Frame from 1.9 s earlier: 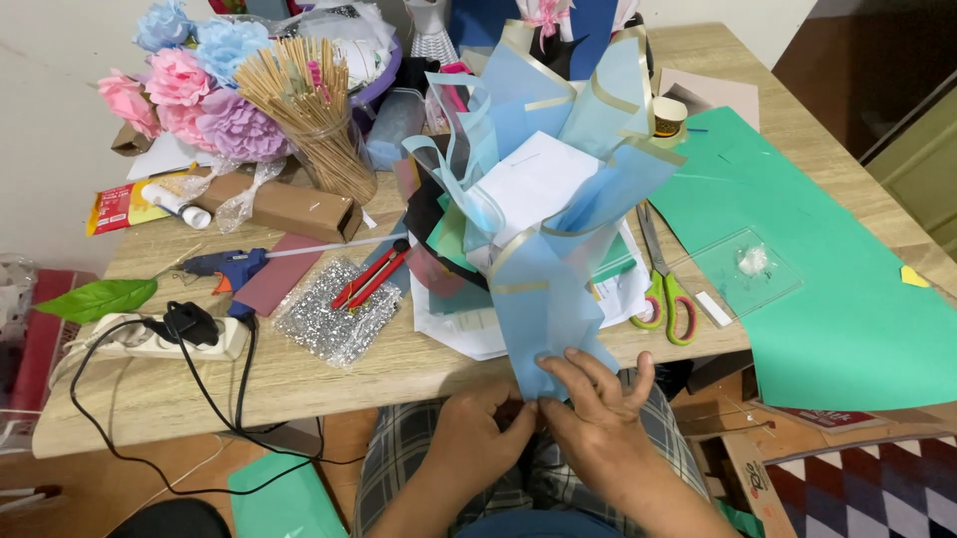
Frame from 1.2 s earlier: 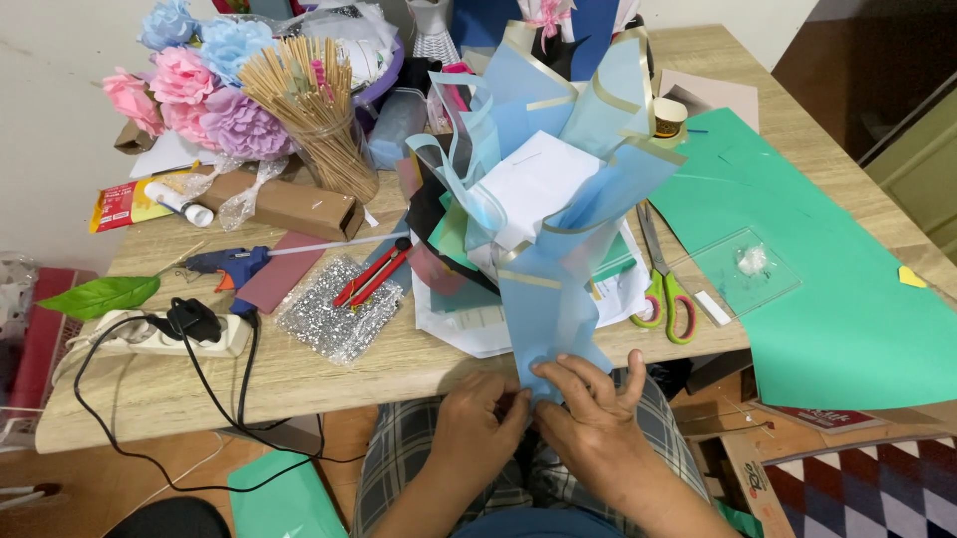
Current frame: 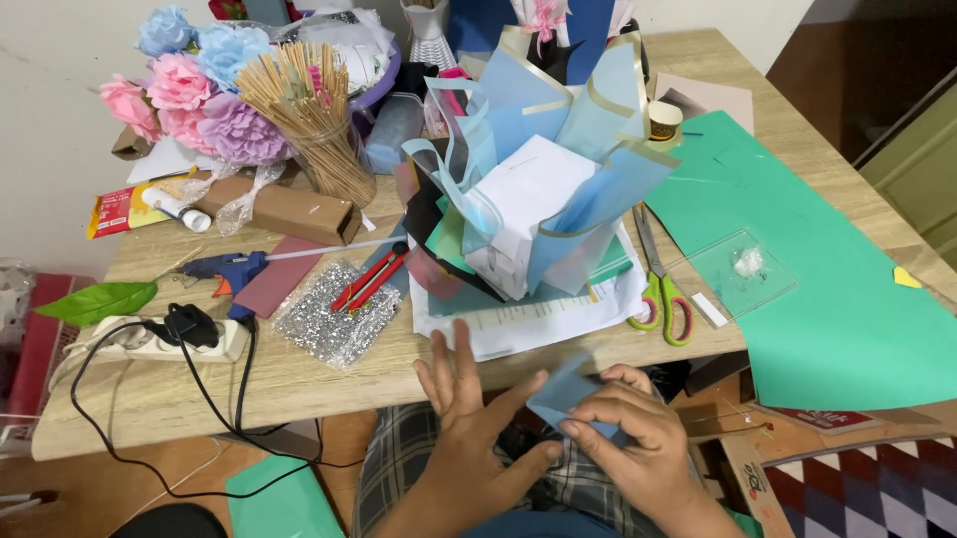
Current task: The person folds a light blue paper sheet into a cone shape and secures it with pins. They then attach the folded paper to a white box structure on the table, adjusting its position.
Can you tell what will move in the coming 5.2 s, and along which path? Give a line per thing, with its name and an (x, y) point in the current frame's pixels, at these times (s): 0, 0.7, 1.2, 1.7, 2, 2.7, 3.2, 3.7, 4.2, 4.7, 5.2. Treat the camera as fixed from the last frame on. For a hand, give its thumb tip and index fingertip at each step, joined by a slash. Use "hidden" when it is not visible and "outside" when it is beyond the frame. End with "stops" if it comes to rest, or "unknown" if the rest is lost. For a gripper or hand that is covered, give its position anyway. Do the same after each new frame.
light blue paper sheet: (565, 398) (563, 471) (554, 430) (553, 427) (545, 417) (546, 416) (548, 407) (562, 418) (573, 455) (571, 449) (577, 447)
left hand: (556, 442)/(551, 370) (556, 418)/(560, 416) (549, 401)/(535, 434) (543, 399)/(526, 431) (534, 393)/(512, 426) (500, 372)/(497, 397) (506, 369)/(506, 390) (512, 367)/(512, 388) (544, 386)/(545, 394) (563, 407)/(568, 398) (560, 408)/(557, 384)
right hand: (564, 425)/(572, 422) (569, 416)/(572, 419) (575, 411)/(566, 414) (578, 411)/(571, 422) (586, 416)/(577, 438) (774, 263)/(771, 267) (745, 259)/(786, 252) (765, 264)/(780, 261) (576, 418)/(569, 373) (595, 409)/(598, 370) (606, 403)/(608, 372)

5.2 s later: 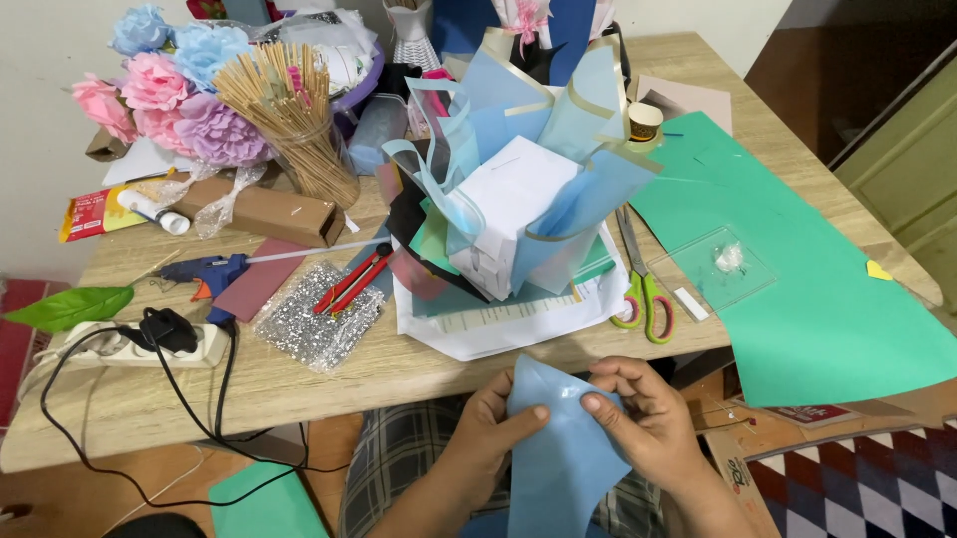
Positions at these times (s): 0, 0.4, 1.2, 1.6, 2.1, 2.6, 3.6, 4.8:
light blue paper sheet: (562, 445) (553, 449) (532, 453) (549, 449) (555, 449) (536, 450) (527, 429) (565, 371)
left hand: (546, 407)/(542, 383) (547, 396)/(528, 436) (542, 401)/(553, 426) (534, 391)/(551, 418) (554, 410)/(561, 399) (538, 398)/(542, 428) (541, 396)/(552, 426) (564, 435)/(575, 394)
right hand: (591, 401)/(593, 370) (571, 413)/(578, 383) (564, 405)/(566, 400) (560, 415)/(572, 369) (590, 394)/(594, 366) (563, 417)/(554, 400) (553, 417)/(566, 412) (581, 405)/(579, 408)

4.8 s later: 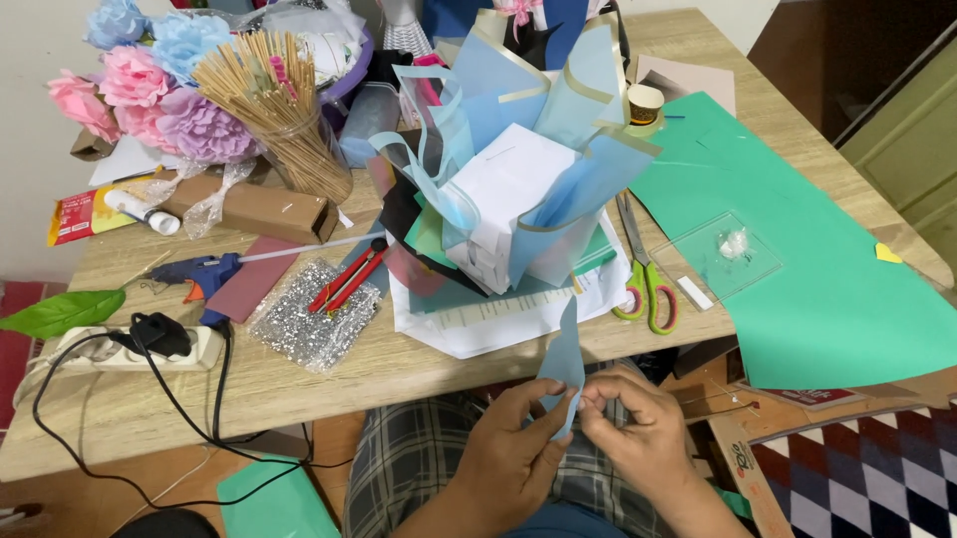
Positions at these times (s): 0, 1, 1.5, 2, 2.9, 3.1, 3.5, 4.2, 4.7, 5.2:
light blue paper sheet: (564, 366) (555, 382) (563, 427) (533, 426) (526, 457) (531, 462) (540, 473) (526, 408) (531, 422) (498, 425)
left hand: (564, 432)/(574, 390) (554, 420)/(576, 426) (521, 391)/(545, 384) (537, 401)/(549, 378) (537, 400)/(539, 362) (540, 404)/(544, 366) (543, 407)/(549, 368) (532, 407)/(525, 361) (530, 407)/(526, 363) (485, 385)/(474, 342)
right hand: (581, 400)/(579, 403) (581, 397)/(579, 397) (569, 408)/(583, 373) (566, 409)/(566, 386) (566, 426)/(568, 436) (581, 415)/(587, 440) (576, 420)/(592, 429) (559, 407)/(561, 416) (569, 407)/(570, 417) (658, 356)/(654, 356)

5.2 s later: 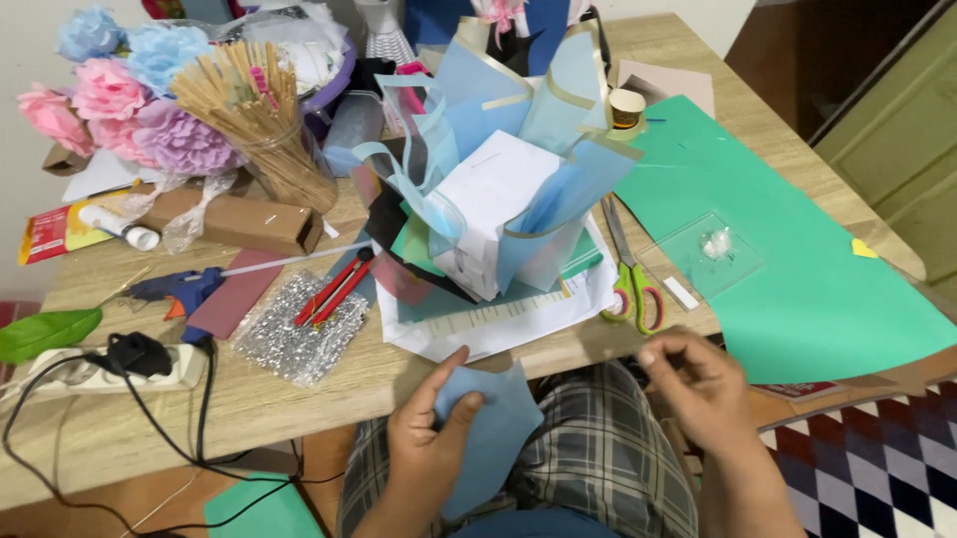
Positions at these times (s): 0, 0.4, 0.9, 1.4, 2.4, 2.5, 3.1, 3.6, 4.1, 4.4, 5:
light blue paper sheet: (490, 433) (505, 433) (515, 432) (519, 447) (552, 414) (555, 398) (560, 369) (566, 388) (591, 433) (598, 461) (793, 273)
left hand: (476, 394)/(464, 351) (484, 391)/(474, 351) (480, 384)/(474, 347) (500, 393)/(499, 360) (492, 399)/(485, 384) (490, 397)/(480, 367) (489, 382)/(503, 359) (494, 380)/(509, 362) (517, 396)/(538, 375) (559, 414)/(583, 397) (525, 275)/(396, 223)
right hand: (647, 358)/(642, 358) (754, 254)/(742, 253) (725, 268)/(733, 270) (576, 439)/(535, 344) (610, 361)/(612, 357) (619, 352)/(623, 350) (638, 344)/(640, 337) (623, 360)/(623, 337) (657, 380)/(647, 324) (614, 431)/(600, 375) (793, 313)/(821, 289)

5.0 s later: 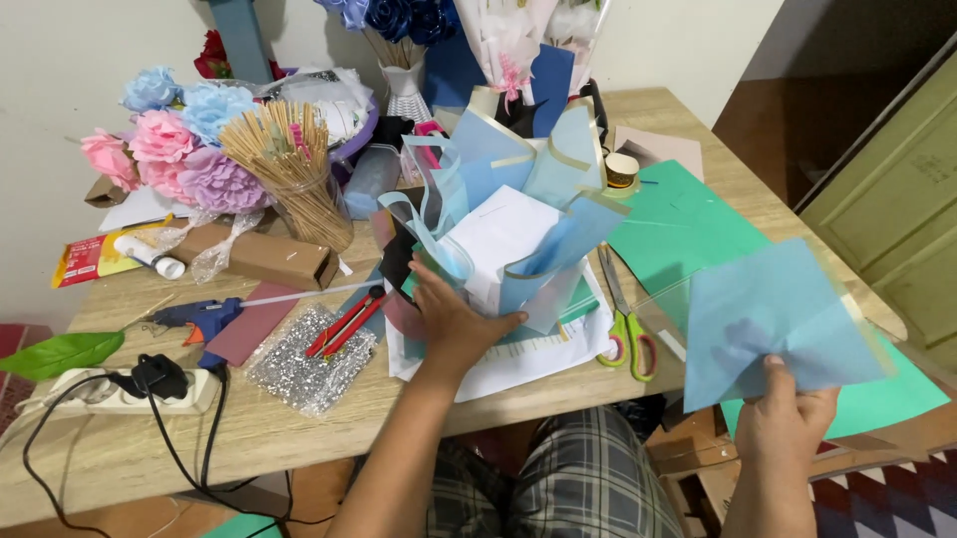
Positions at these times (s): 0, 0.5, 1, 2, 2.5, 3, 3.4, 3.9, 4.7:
light blue paper sheet: (778, 321) (596, 249) (511, 291) (527, 315) (491, 328) stops
white box with blue paper wrapping: (499, 241) (440, 237) (432, 239) (496, 251) stops
folded blue paper with gold trim: (562, 250) (488, 224) (378, 255) (554, 270) (573, 284) (571, 273) stops
left hand: (528, 314)/(411, 261) (484, 288)/(398, 266) (436, 270)/(374, 272) (493, 303)/(416, 247) (503, 320)/(412, 247) (497, 322)/(406, 254) (498, 321)/(407, 256) (503, 315)/(420, 242) (498, 316)/(419, 248)
right hand: (779, 359)/(805, 337) (592, 321)/(570, 286) (519, 344)/(487, 323) (519, 347)/(525, 325) (480, 348)/(512, 336) (484, 352)/(507, 349) (498, 340)/(494, 339) (512, 345)/(504, 343) (512, 347)/(503, 348)

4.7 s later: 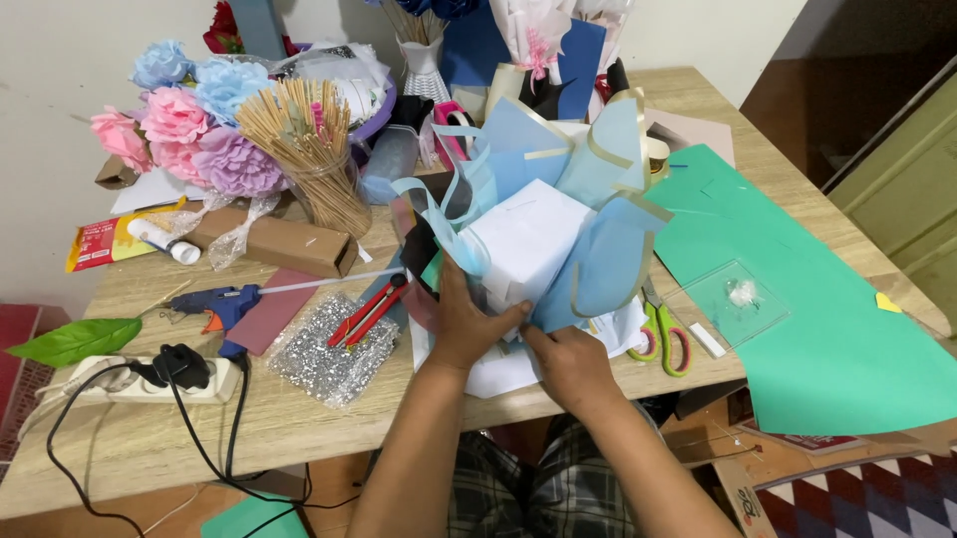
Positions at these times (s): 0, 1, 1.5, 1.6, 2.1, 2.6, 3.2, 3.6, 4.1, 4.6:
folded blue paper with gold trim: (604, 265) (594, 260) (601, 266) (602, 265) (603, 279) (636, 269) (653, 263) (660, 263) (682, 257) (697, 250)
left hand: (525, 307)/(444, 236) (530, 318)/(435, 249) (533, 315)/(438, 247) (528, 312)/(441, 247) (522, 308)/(478, 284) (526, 305)/(475, 279) (526, 311)/(471, 259) (524, 314)/(472, 256) (518, 312)/(486, 264) (512, 317)/(480, 264)
right hand: (538, 339)/(528, 340) (570, 328)/(576, 331) (576, 320)/(600, 320) (589, 321)/(596, 330) (608, 317)/(607, 328) (648, 316)/(648, 320) (674, 314)/(677, 309) (682, 312)/(684, 315) (700, 309)/(702, 311) (711, 302)/(712, 305)

